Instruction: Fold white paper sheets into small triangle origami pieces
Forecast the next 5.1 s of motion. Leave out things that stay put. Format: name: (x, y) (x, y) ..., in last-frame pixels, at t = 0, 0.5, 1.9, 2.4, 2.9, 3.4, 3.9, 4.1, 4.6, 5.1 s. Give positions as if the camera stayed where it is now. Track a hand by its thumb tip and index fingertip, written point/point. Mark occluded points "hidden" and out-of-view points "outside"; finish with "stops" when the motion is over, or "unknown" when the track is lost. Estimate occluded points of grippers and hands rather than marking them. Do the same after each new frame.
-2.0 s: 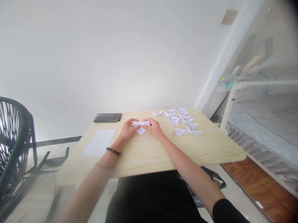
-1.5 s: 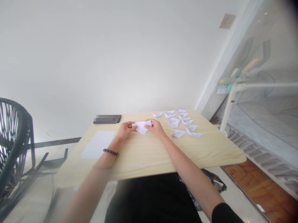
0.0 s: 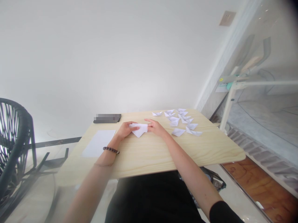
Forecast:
right hand: (148, 129)/(144, 120) (145, 129)/(143, 123) (146, 124)/(145, 127) (145, 125)/(144, 127) (147, 123)/(147, 126) (147, 127)/(148, 131) (147, 127)/(146, 129) (147, 125)/(148, 128) (149, 125)/(145, 124) (147, 126)/(147, 127)

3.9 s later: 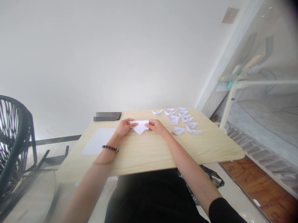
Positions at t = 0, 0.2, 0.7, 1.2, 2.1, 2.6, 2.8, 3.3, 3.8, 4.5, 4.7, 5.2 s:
left hand: (137, 124)/(136, 121) (137, 124)/(136, 120) (137, 125)/(139, 122) (137, 127)/(138, 127) (137, 127)/(138, 126) (137, 126)/(136, 127) (137, 126)/(136, 127) (137, 127)/(136, 125) (137, 127)/(136, 125) (136, 127)/(136, 124) (136, 127)/(141, 126) (139, 125)/(140, 124)
right hand: (146, 125)/(146, 127) (147, 123)/(148, 126) (149, 123)/(145, 123) (147, 125)/(147, 125) (147, 125)/(146, 125) (148, 124)/(147, 125) (147, 125)/(147, 125) (147, 124)/(148, 121) (143, 127)/(148, 118) (154, 126)/(150, 118) (154, 125)/(149, 118) (148, 126)/(145, 121)

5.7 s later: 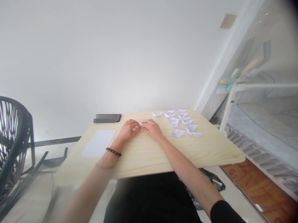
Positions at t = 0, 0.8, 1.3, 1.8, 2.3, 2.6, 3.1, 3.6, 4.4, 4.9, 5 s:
right hand: (142, 128)/(141, 129) (144, 125)/(143, 126) (142, 127)/(141, 128) (144, 126)/(142, 126) (144, 127)/(143, 127) (145, 126)/(146, 122) (147, 129)/(146, 128) (147, 126)/(145, 126) (146, 127)/(145, 127) (145, 125)/(143, 123) (145, 126)/(142, 122)

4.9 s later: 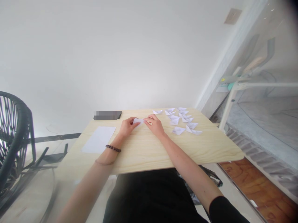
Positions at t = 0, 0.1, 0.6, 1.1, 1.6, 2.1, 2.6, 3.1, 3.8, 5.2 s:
white folded origami paper: (140, 121) (140, 121) (141, 123) (141, 122) (140, 122) (141, 122) (138, 124) (136, 128) stops
left hand: (140, 123)/(138, 120) (140, 124)/(139, 120) (140, 123)/(139, 122) (140, 123)/(139, 122) (140, 124)/(140, 120) (138, 125)/(137, 125) (140, 123)/(140, 124) stops
right hand: (145, 122)/(143, 120) (145, 123)/(143, 120) (145, 124)/(143, 123) (145, 123)/(145, 122) (146, 123)/(145, 122) (147, 122)/(147, 118) (144, 123)/(142, 123) (143, 125)/(142, 123) (144, 126)/(142, 125) (144, 125)/(145, 130)

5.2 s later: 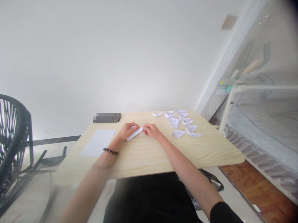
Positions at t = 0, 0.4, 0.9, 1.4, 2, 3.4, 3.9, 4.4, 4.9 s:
white folded origami paper: (135, 133) (137, 134) (137, 135) (137, 135) (137, 134) (139, 121) (140, 118) stops
left hand: (139, 127)/(139, 129) (140, 128)/(140, 130) (140, 127)/(140, 129) (140, 127)/(141, 130) (140, 127)/(141, 130) (139, 117)/(139, 118) (141, 116)/(140, 117) (138, 116)/(136, 117) (138, 120)/(138, 119)
right hand: (144, 128)/(145, 133) (145, 128)/(144, 132) (145, 128)/(146, 133) (145, 128)/(146, 132) (145, 128)/(146, 133) (146, 115)/(145, 120) (146, 115)/(144, 118) (148, 114)/(146, 116) (147, 115)/(146, 117)

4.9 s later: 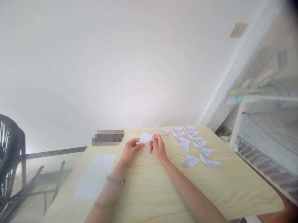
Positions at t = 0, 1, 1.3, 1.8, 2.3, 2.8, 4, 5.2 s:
right hand: (154, 137)/(152, 138) (152, 140)/(150, 142) (152, 140)/(150, 143) (153, 138)/(150, 144) (151, 140)/(150, 145) (151, 140)/(150, 145) (150, 141)/(149, 147) (153, 139)/(150, 144)

